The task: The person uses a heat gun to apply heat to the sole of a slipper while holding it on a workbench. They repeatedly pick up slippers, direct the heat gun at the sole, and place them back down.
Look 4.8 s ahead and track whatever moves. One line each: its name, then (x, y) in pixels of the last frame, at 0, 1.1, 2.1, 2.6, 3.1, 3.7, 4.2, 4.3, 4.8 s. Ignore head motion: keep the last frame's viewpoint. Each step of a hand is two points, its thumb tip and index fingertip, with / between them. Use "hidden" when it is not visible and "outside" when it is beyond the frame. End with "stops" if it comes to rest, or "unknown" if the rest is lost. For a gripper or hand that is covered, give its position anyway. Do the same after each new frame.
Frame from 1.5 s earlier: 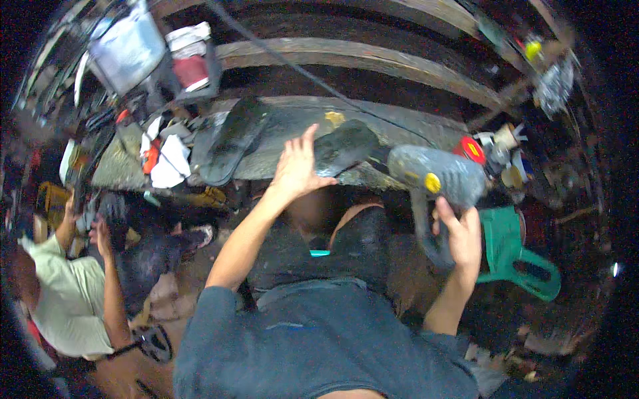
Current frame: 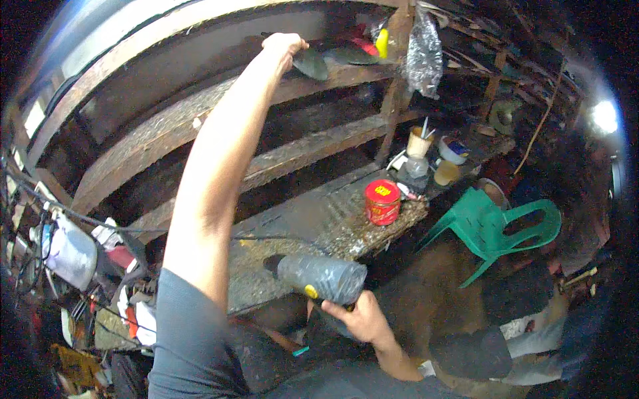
gray heat gun: (319, 278) (316, 247) (282, 220) (243, 278) (270, 282) (279, 256) (315, 229) (315, 225) (292, 210)
black rubber outsole: (308, 62) (244, 294) (226, 311) (220, 320) (220, 320) (242, 293) (205, 287) (197, 297) (201, 345)
left hand: (308, 44)/(299, 44) (256, 284)/(241, 266) (231, 320)/(233, 308) (223, 324)/(231, 312) (218, 325)/(226, 315) (270, 295)/(224, 264) (220, 289)/(184, 263) (207, 304)/(186, 282) (210, 355)/(205, 329)
right hand: (321, 305)/(328, 291) (333, 264)/(339, 254) (294, 224)/(307, 226) (259, 291)/(266, 278) (291, 301)/(296, 283) (295, 268)/(300, 251) (329, 245)/(330, 233) (326, 242)/(330, 231) (303, 218)/(320, 220)

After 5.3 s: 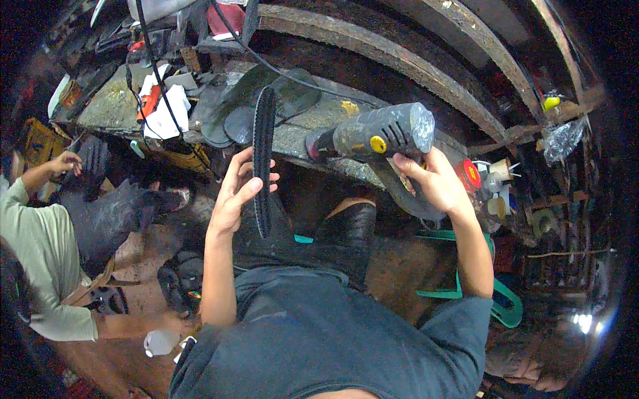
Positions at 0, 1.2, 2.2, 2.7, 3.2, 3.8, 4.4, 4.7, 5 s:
gray heat gun: (379, 136) (497, 163) (418, 188) (398, 184) (419, 172) (489, 163) (439, 166) (447, 152) (436, 133)
black rubber outsole: (264, 160) (366, 135) hidden hidden (249, 96) stops
black rubber outsole: hidden hidden (567, 117) (525, 82) (543, 59) (323, 151) (346, 145) stops
left hand: (259, 179)/(256, 150) (361, 160)/(365, 126) (446, 153)/(461, 151) (533, 87)/(521, 66) (534, 54)/(523, 48) (285, 180)/(285, 142) (317, 166)/(312, 126) (313, 173)/(303, 131) (309, 178)/(286, 145)
right hand: (394, 160)/(392, 143) (502, 185)/(494, 189) (403, 208)/(402, 207) (395, 214)/(392, 210) (414, 197)/(414, 185) (497, 191)/(487, 194) (447, 185)/(446, 192) (454, 167)/(452, 180) (447, 148)/(446, 162)

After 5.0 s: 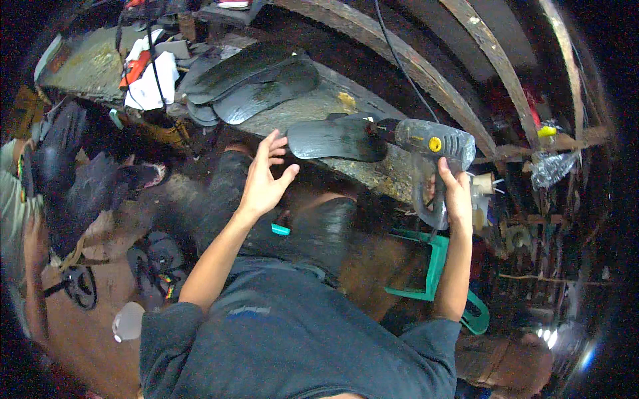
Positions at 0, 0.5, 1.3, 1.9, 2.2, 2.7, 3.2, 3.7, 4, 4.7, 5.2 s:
gray heat gun: (432, 141) (383, 131) (429, 170) (441, 171) (441, 176) (437, 145) (413, 127) (377, 146) (399, 151) (481, 173) (436, 189)
black rubber outsole: (335, 140) (335, 140) (335, 140) (351, 138) (312, 103) (252, 140) (243, 141) (246, 141) (240, 142) (362, 104) (347, 132)
left hand: (296, 168)/(276, 130) (292, 164)/(275, 130) (288, 158)/(279, 129) (332, 159)/(340, 110) (310, 118)/(297, 77) (226, 157)/(259, 146) (227, 173)/(236, 141) (234, 179)/(235, 141) (231, 178)/(231, 141) (334, 155)/(339, 109) (332, 155)/(333, 94)
right hand: (442, 158)/(438, 171) (396, 154)/(394, 153) (431, 192)/(432, 190) (445, 193)/(443, 193) (446, 200)/(443, 198) (439, 162)/(438, 170) (424, 146)/(422, 153) (389, 174)/(389, 163) (409, 178)/(408, 171) (487, 194)/(478, 196) (441, 215)/(438, 213)

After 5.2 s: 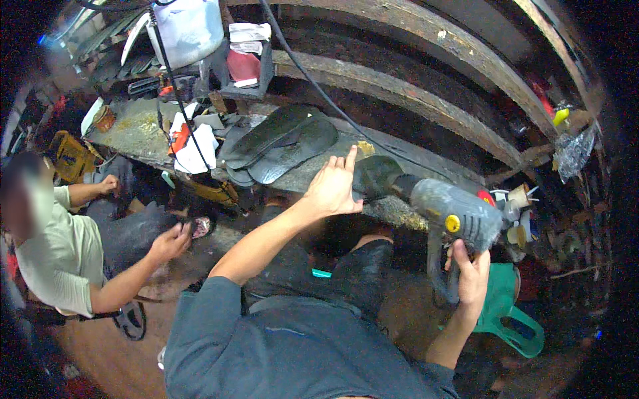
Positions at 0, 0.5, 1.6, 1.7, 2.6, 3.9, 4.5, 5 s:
gray heat gun: (453, 213) (463, 223) (463, 227) (463, 227) (462, 225) (418, 228) (409, 226) (406, 227)
black rubber outsole: (369, 178) (352, 171) (364, 199) (365, 199) (276, 133) (266, 146) stops
left hand: (358, 200)/(349, 145) (356, 197)/(341, 153) (354, 230)/(339, 181) (355, 231)/(340, 182) (275, 167)/(253, 129) outside unknown
right hand: (460, 238)/(460, 237) (465, 246)/(461, 247) (464, 250)/(458, 252) (464, 250)/(458, 252) (465, 248)/(460, 248) (412, 254)/(411, 254) (404, 253)/(404, 250) (401, 255)/(404, 251)

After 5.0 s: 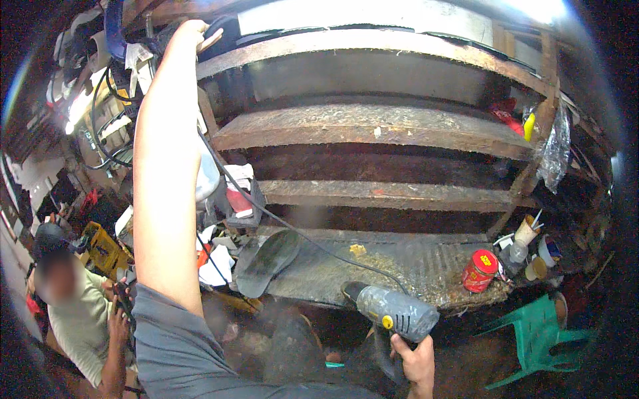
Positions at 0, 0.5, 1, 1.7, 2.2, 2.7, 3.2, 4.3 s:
gray heat gun: (394, 312) (391, 311) (389, 310) (391, 313) (441, 267) (482, 219) (501, 239) (486, 256)
black rubber outsole: (222, 28) (245, 24) (260, 21) (247, 13) (214, 163) (230, 311) (357, 264) (383, 287)
black slipper with white tabs: hidden hidden hidden hidden (245, 162) (276, 289) (376, 246) (405, 296)
black slipper with glossy sole: hidden hidden hidden hidden (308, 161) (292, 342) (390, 292) hidden
left hand: (202, 21)/(209, 24) (235, 15)/(239, 21) (242, 8)/(243, 12) outside (153, 196)/(180, 134) (198, 342)/(206, 283) (351, 298)/(334, 257) (366, 309)/(370, 281)
right hand: (392, 338)/(398, 333) (389, 335)/(396, 331) (386, 334)/(393, 334) (384, 339)/(395, 331) (437, 285)/(441, 286) (485, 233)/(485, 242) (509, 261)/(506, 270) (492, 279)/(489, 282)

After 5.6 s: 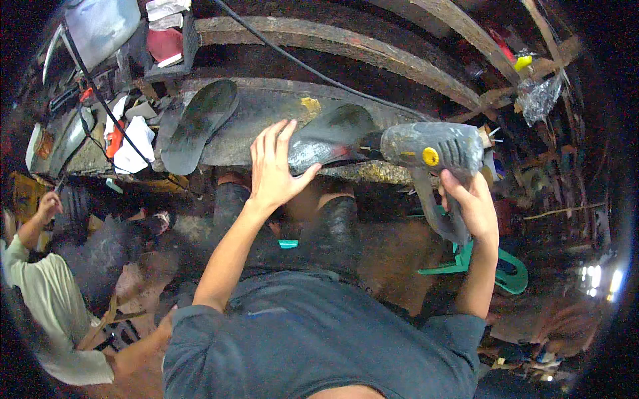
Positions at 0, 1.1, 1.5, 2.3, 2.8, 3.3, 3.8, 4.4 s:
gray heat gun: (429, 151) (398, 93) (354, 114) (406, 134) (402, 120) (430, 148) (433, 141) (373, 124)
black rubber outsole: (329, 137) (329, 137) (329, 137) (329, 137) (329, 137) (321, 115) (235, 143) (228, 170)
left hand: (314, 167)/(293, 121) (288, 183)/(258, 144) (282, 190)/(243, 150) (273, 192)/(245, 155) (331, 164)/(309, 101) (318, 129)/(299, 80) (212, 160)/(236, 143) (220, 197)/(221, 168)
right hand: (441, 175)/(441, 172) (410, 102)/(418, 116) (373, 131)/(375, 132) (418, 159)/(420, 146) (412, 139)/(414, 146) (438, 172)/(437, 165) (436, 159)/(438, 163) (387, 148)/(386, 142)

